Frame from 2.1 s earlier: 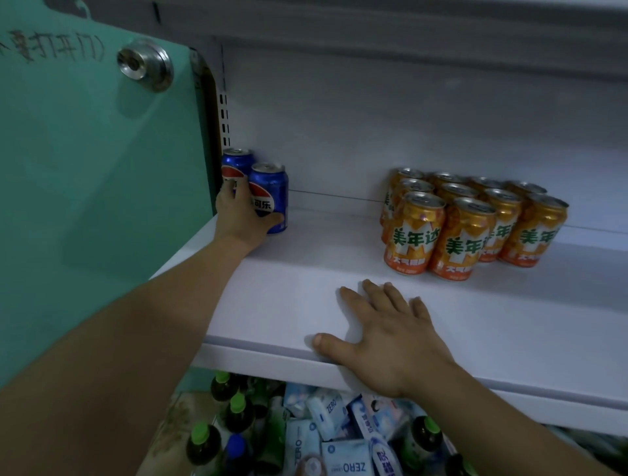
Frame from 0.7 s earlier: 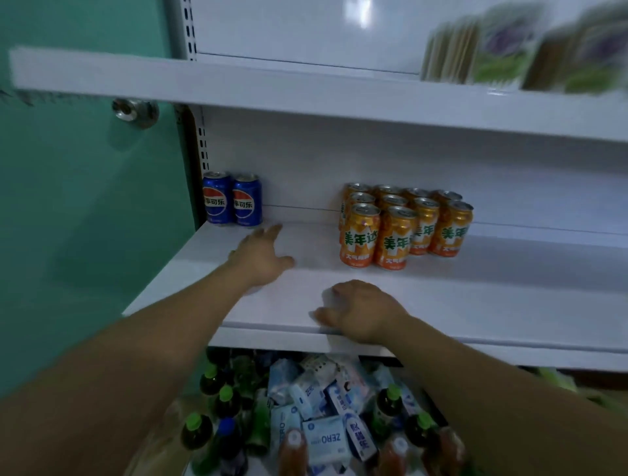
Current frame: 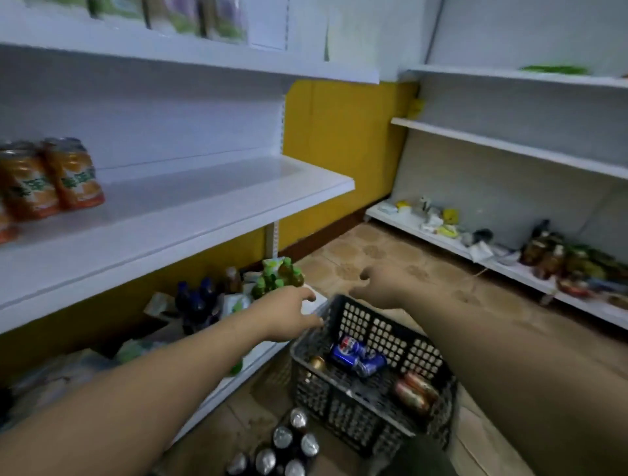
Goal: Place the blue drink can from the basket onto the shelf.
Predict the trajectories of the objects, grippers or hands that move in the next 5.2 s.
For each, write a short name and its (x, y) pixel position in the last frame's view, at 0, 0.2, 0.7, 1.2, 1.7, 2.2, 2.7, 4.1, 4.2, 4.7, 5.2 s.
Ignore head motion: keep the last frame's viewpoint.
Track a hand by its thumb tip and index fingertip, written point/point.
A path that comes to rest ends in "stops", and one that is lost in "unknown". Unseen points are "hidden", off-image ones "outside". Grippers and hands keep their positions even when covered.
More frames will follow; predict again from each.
blue Pepsi can: (371, 365) (371, 365) (371, 365) (368, 366) (368, 342) (350, 277) (241, 248) outside outside outside outside
left hand: (326, 317)/(315, 292) (366, 339)/(356, 323) (356, 356)/(349, 348) (349, 379)/(343, 370) (363, 361)/(362, 344) (346, 296)/(336, 270) (238, 231)/(233, 210) outside outside outside outside
right hand: (347, 287)/(361, 276) (386, 324)/(397, 323) (378, 362)/(382, 362) (367, 379)/(361, 355) (368, 338)/(375, 333) (356, 269)/(371, 253) (239, 272)/(242, 225) outside outside outside outside

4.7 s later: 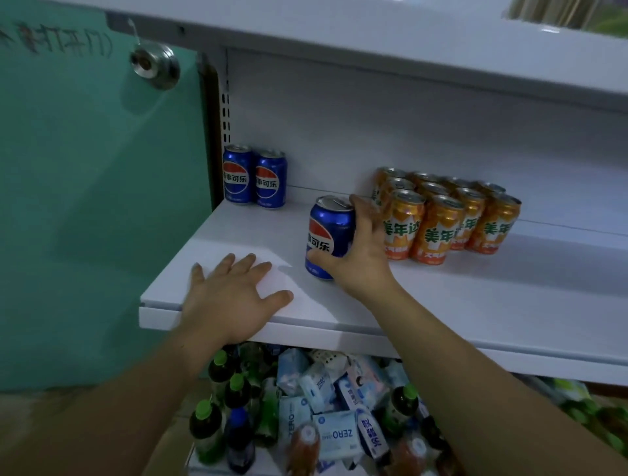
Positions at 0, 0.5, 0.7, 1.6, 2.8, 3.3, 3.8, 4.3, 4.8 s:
blue Pepsi can: (330, 237) (304, 208) (303, 196) (303, 184) stops
left hand: (289, 286)/(269, 253) (289, 286)/(270, 252) (289, 287)/(270, 253) (285, 288)/(265, 258) outside outside outside outside outside
right hand: (312, 250)/(350, 193) (288, 230)/(315, 195) (291, 216)/(312, 190) (332, 224)/(351, 200) outside outside outside outside outside

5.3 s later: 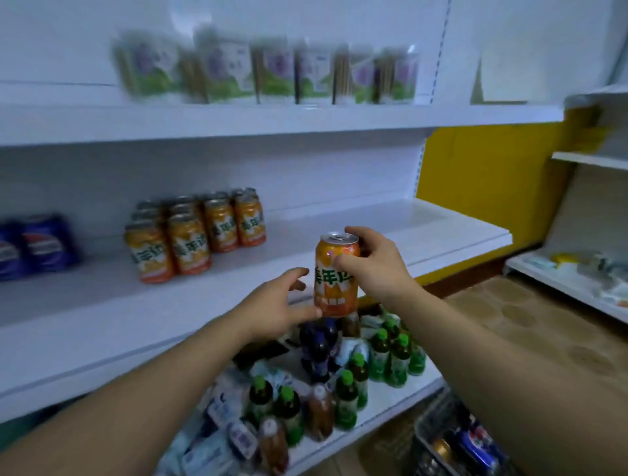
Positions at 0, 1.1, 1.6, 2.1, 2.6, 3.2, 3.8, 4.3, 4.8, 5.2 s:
orange Mirinda can: (337, 274) (227, 246) (227, 237) stops
orange Mirinda can: (444, 450) (444, 450) (444, 450) (444, 450) (444, 450) (444, 450) (431, 454) (463, 435) (477, 333) (355, 270)
left hand: (326, 309)/(310, 267) (180, 318)/(168, 293) (180, 319)/(169, 292) (204, 316)/(189, 294) (472, 451)/(454, 398) (456, 442)/(443, 406) (449, 458)/(428, 413) (451, 451)/(432, 404) (469, 372)/(456, 338) (358, 312)/(341, 274)
right hand: (334, 260)/(344, 229) (217, 252)/(239, 216) (222, 247)/(238, 221) (287, 266)/(308, 241) (499, 368)/(517, 342) (495, 458)/(503, 456) (435, 442)/(451, 450) (457, 426)/(475, 419) (470, 331)/(482, 305) (346, 267)/(370, 227)

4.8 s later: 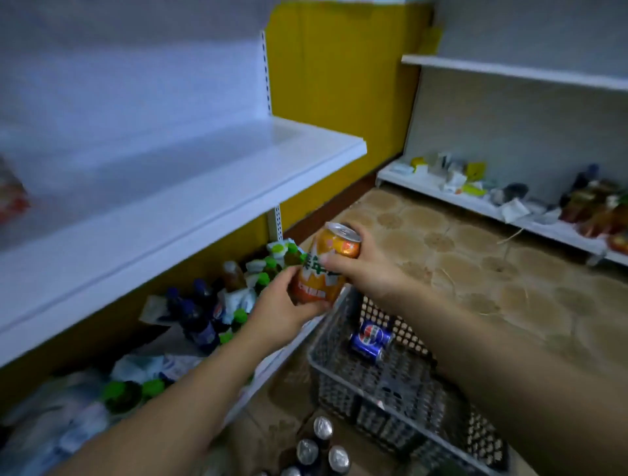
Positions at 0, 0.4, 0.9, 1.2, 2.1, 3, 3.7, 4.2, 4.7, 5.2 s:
orange Mirinda can: (327, 264) (95, 233) outside outside outside outside stops
blue Pepsi can: (366, 346) (366, 346) (366, 346) (366, 346) (366, 346) (366, 346) (366, 346) (366, 346) (362, 343) (372, 312)
left hand: (328, 306)/(314, 272) (127, 298)/(93, 244) outside outside outside (321, 349)/(302, 306) (351, 335)/(342, 306) (344, 338)/(331, 305) (342, 337)/(331, 303) (361, 338)/(350, 305)
right hand: (316, 266)/(332, 229) (54, 234)/(115, 153) outside outside outside (380, 286)/(397, 255) (384, 329)/(392, 319) (369, 351)/(377, 344) (363, 354)/(377, 342) (370, 311)/(383, 289)

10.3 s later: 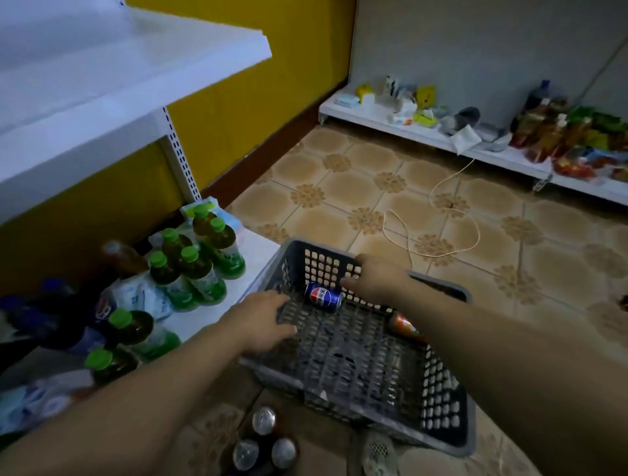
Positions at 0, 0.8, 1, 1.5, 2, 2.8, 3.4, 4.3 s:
blue Pepsi can: (323, 296) (314, 293) (312, 297) (313, 288) (156, 213) hidden hidden hidden
left hand: (299, 325)/(287, 289) (284, 300)/(273, 263) (283, 299)/(273, 263) (287, 304)/(271, 270) (166, 277)/(150, 208) unknown
right hand: (340, 278)/(353, 266) (311, 303)/(317, 284) (313, 306)/(317, 283) (304, 291)/(317, 269) (90, 222)/(153, 141) unknown

